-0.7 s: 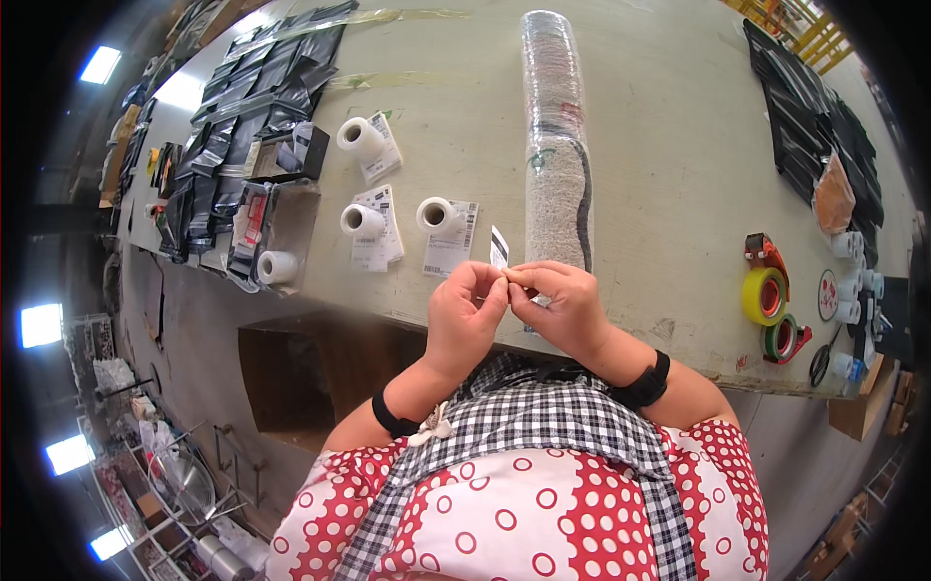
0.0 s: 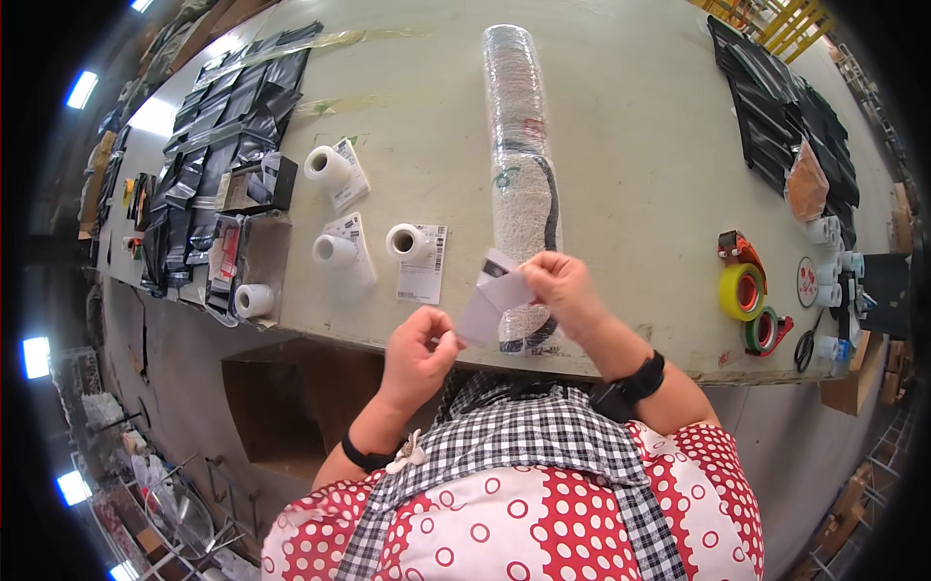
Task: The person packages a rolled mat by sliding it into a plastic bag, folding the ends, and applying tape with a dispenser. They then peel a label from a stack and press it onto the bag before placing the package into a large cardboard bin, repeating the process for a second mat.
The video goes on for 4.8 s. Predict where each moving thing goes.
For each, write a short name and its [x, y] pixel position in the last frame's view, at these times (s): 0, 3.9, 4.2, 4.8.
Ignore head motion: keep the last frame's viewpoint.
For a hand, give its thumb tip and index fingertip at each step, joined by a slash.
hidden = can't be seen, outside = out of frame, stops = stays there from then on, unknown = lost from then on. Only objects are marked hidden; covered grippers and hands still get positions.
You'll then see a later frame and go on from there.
small barcode sticker: [502, 282] [577, 172] stops
plastic-wrapped rolled mat: [522, 182] [505, 157] [568, 282] [568, 282]
long gray plastic mailing bag: hidden [757, 106] [641, 45] [502, 121]
left hand: [449, 334]/[449, 334] [528, 331]/[513, 266] [556, 310]/[558, 257] [526, 240]/[510, 202]
right hand: [523, 269]/[517, 277] [772, 87]/[778, 84] [552, 171]/[553, 146] [578, 257]/[635, 206]

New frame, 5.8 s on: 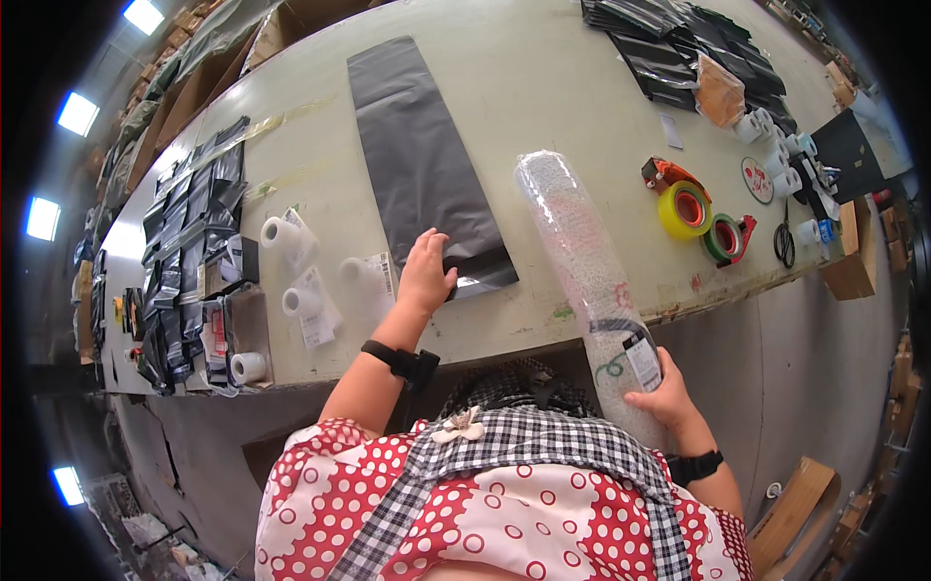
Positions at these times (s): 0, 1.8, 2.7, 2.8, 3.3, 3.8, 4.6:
small barcode sticker: [642, 362] [490, 313] hidden hidden hidden hidden hidden
plastic-wrapped rolled mat: [596, 290] [486, 301] hidden hidden hidden hidden hidden
long gray plastic mailing bag: [422, 167] [397, 149] [468, 177] [468, 185] [480, 213] [478, 218] [484, 256]
left hand: [453, 268]/[444, 238] [415, 238]/[412, 242] [468, 303]/[467, 304] [454, 308]/[454, 310] [470, 350]/[465, 346] [439, 335]/[440, 306] [459, 380]/[468, 394]
right hand: [625, 399]/[637, 355] [470, 201]/[498, 182] [540, 287]/[547, 286] [553, 291]/[562, 292] [471, 344]/[467, 330] [679, 363]/[680, 345] [557, 356]/[556, 366]

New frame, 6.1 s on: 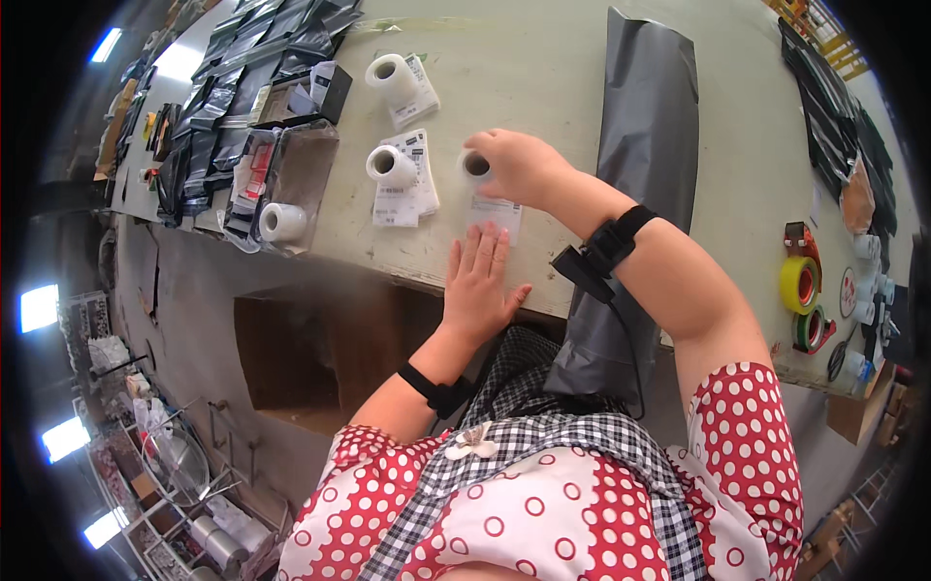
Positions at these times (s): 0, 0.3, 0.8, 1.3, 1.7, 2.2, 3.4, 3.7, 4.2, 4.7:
long gray plastic mailing bag: [640, 182] [640, 182] [640, 182] [640, 182] [640, 182] [640, 182] [664, 191] [672, 241] [713, 473] outside
white shipping label: [495, 215] [518, 253] [651, 266] [676, 302] [656, 290] [616, 290] [658, 187] [675, 207] [710, 467] outside
small white film roll: [479, 164] [499, 114] stops
left hand: [528, 284]/[502, 231] [500, 312]/[511, 285] [590, 325]/[598, 293] [588, 330]/[590, 324] [594, 339]/[592, 335] [600, 332]/[602, 324] [578, 204]/[571, 191] [642, 196]/[642, 202] [690, 448]/[700, 431] outside
right hand: [491, 183]/[474, 140] [516, 139]/[515, 96] [636, 284]/[639, 256] [656, 321]/[666, 287] [648, 306]/[685, 267] [619, 336]/[607, 307] [592, 354]/[648, 307] [631, 366]/[656, 333] [630, 532]/[640, 523] outside

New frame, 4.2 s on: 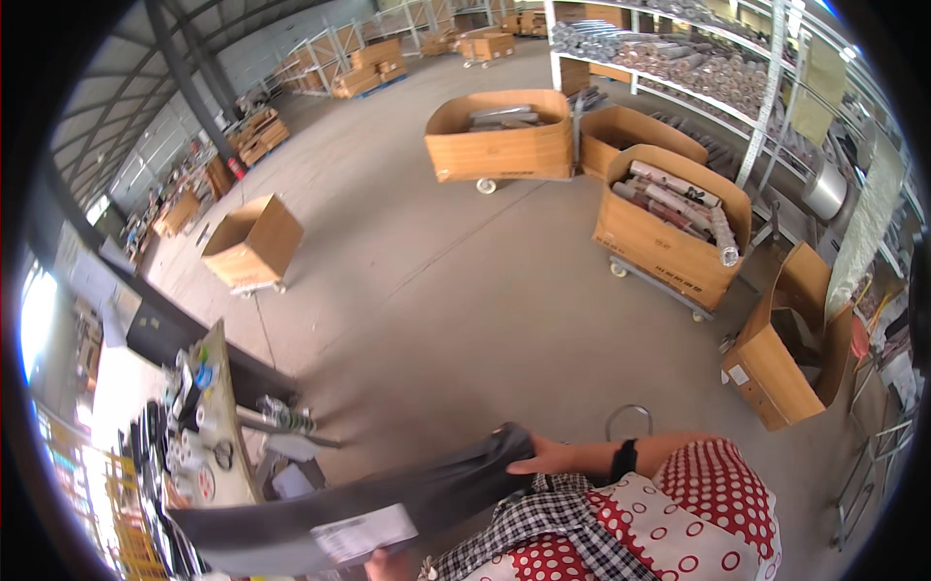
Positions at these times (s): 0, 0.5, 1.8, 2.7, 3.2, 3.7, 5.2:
long gray plastic mailing bag: [364, 516] [613, 141] hidden hidden hidden hidden hidden
white shipping label: [364, 533] [649, 183] hidden hidden hidden hidden hidden
wheeled cardboard bin of rolled mats: [672, 229] [672, 229] [672, 229] [663, 242] [607, 268] [559, 362] [417, 510]
left hand: [388, 546]/[379, 525] [601, 198]/[612, 179] [536, 428]/[537, 422] [668, 538]/[663, 536] outside outside outside
right hand: [507, 471]/[499, 432] [696, 286]/[678, 282] [775, 268]/[776, 281] [674, 272]/[682, 276] [593, 298]/[600, 291] [508, 383]/[515, 365] outside

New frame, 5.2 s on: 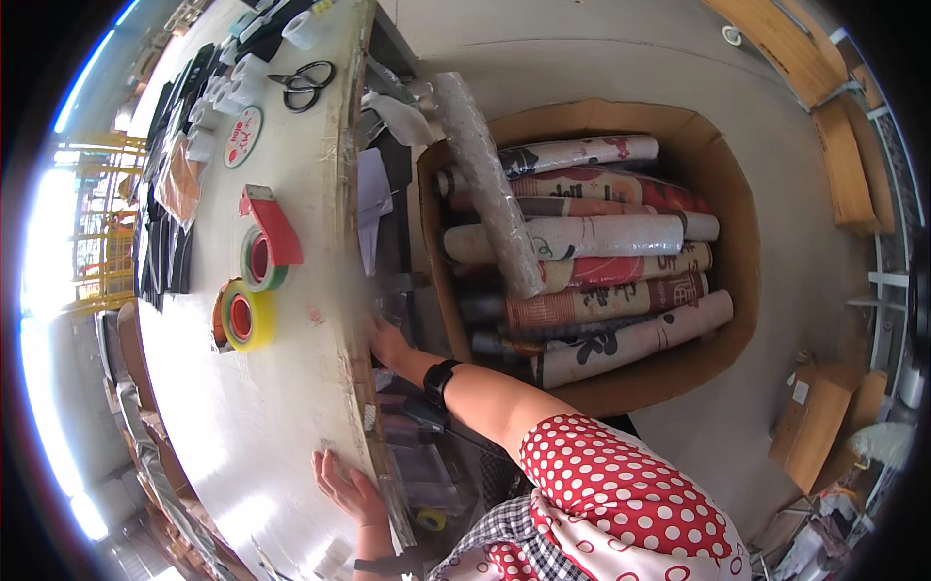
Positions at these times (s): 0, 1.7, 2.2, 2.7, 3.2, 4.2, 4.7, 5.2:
small white film roll: outside outside outside outside outside outside outside [334, 575]
left hand: [350, 471]/[326, 454] [381, 462]/[346, 444] [421, 552]/[393, 547] outside outside outside outside [349, 579]/[350, 575]
right hand: [360, 314]/[362, 329] [458, 289]/[441, 298] [443, 494]/[428, 484] outside outside outside/[350, 568] outside [346, 577]/[323, 575]

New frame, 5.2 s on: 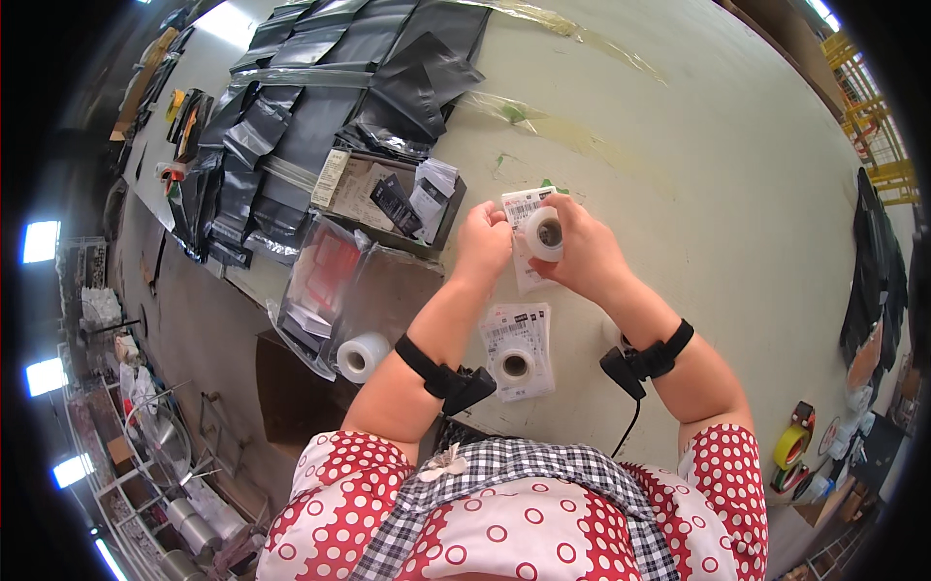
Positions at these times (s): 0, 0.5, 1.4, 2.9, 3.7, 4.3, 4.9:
small white film roll: [545, 234] [553, 241] [718, 165] [130, 270] [182, 173] [190, 172] [172, 178]
stack of shipping labels: [529, 237] [532, 236] hidden [198, 225] [215, 190] [194, 191] [193, 186]
left hand: [503, 220]/[490, 201] [522, 216]/[508, 210] unknown
right hand: [539, 261]/[548, 204] [544, 269]/[556, 211] [705, 221]/[731, 120] [142, 298]/[147, 234] [187, 186]/[190, 159] [198, 185]/[197, 162] [182, 186]/[181, 157]

